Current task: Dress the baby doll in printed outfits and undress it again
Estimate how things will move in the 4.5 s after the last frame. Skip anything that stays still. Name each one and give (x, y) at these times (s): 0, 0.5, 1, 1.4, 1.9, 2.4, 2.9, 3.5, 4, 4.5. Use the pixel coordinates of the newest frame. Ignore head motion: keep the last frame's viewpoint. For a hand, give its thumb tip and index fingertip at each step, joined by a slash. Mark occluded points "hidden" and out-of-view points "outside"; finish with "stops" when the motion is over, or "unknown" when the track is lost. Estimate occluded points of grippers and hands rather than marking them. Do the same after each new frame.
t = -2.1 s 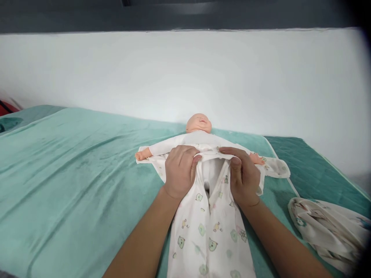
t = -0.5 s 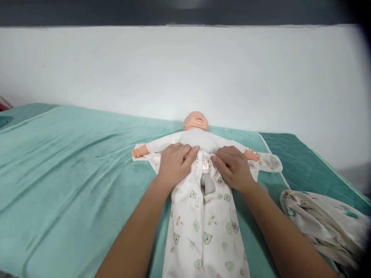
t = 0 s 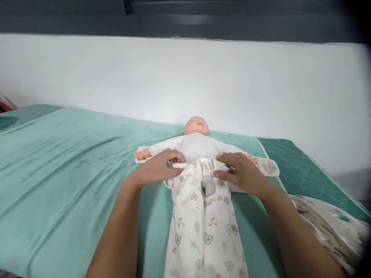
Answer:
white baby pants with green and pink print: (204, 216) (200, 213) (197, 204) (196, 209) (196, 212) (199, 219) (199, 220) stops
left hand: (183, 170)/(184, 167) (184, 170)/(182, 165) (185, 158)/(188, 157) (200, 168)/(194, 162) (194, 164)/(188, 164) (185, 176)/(183, 176) (180, 190)/(186, 175) (177, 183)/(180, 175) (179, 182)/(183, 183) (178, 187)/(181, 183)
right hand: (214, 173)/(225, 173) (209, 178)/(218, 165) (207, 168)/(213, 155) (210, 170)/(213, 169) (209, 169)/(217, 172) (221, 171)/(217, 169) (225, 177)/(220, 173) (229, 178)/(222, 175) (225, 185)/(223, 180) (220, 201)/(229, 188)

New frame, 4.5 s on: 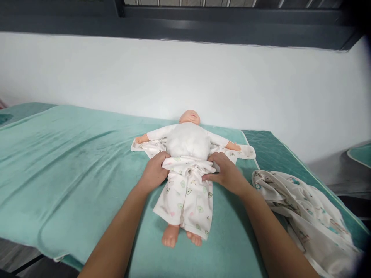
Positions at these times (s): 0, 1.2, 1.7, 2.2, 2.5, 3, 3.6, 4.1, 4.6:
left hand: (167, 168)/(170, 165) (165, 170)/(168, 165) (167, 173)/(168, 166) (161, 157)/(166, 150) (159, 149)/(168, 144) (156, 145)/(164, 141) (156, 147)/(160, 150) (162, 152)/(161, 165) (165, 156)/(169, 164)
right hand: (201, 177)/(210, 166) (202, 172)/(211, 172) (213, 163)/(213, 167) (212, 158)/(207, 152) (208, 158)/(205, 149) (214, 155)/(210, 149) (207, 161)/(210, 168) (212, 161)/(215, 166) (210, 174)/(206, 173)

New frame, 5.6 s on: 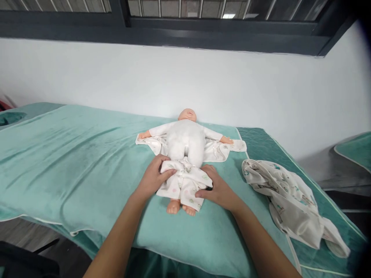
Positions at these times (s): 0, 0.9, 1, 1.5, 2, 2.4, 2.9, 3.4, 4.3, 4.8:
white baby pants with green and pink print: (185, 182) (187, 175) (188, 175) (190, 189) (223, 225) hidden hidden (219, 213) (161, 178) (147, 169)
left hand: (174, 168)/(171, 163) (181, 206)/(177, 170) (182, 213)/(178, 170) (183, 210)/(177, 186) unknown
right hand: (193, 191)/(195, 177) (202, 173)/(202, 168) (201, 173)/(201, 171) (198, 210)/(204, 201) unknown

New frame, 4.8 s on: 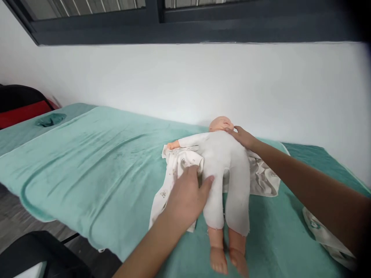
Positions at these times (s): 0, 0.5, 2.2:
baby doll: (225, 158) (245, 181) (129, 152)
white baby pants with green and pink print: (173, 184) (173, 184) (195, 181)
white baby shirt with green and pink print: (261, 175) (261, 175) (245, 187)
left hand: (207, 174)/(199, 170) (240, 207)/(223, 179) (215, 205)/(220, 201)
right hand: (225, 128)/(233, 128) (247, 136)/(251, 134) (234, 156)/(229, 154)

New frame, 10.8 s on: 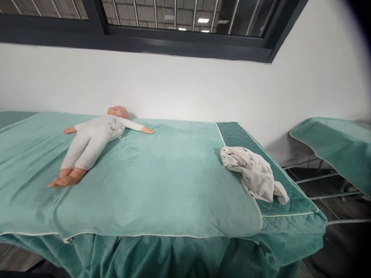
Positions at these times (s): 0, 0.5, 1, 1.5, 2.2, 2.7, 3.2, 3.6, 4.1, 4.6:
white baby shirt with teal print: (257, 176) (259, 170) (242, 171) (191, 185) (185, 190) (177, 181) (179, 177) (178, 176) (178, 175) (179, 173)
white baby pants with teal print: hidden hidden hidden hidden (172, 161) (207, 143) (242, 178) (239, 177) (253, 170) (268, 190)

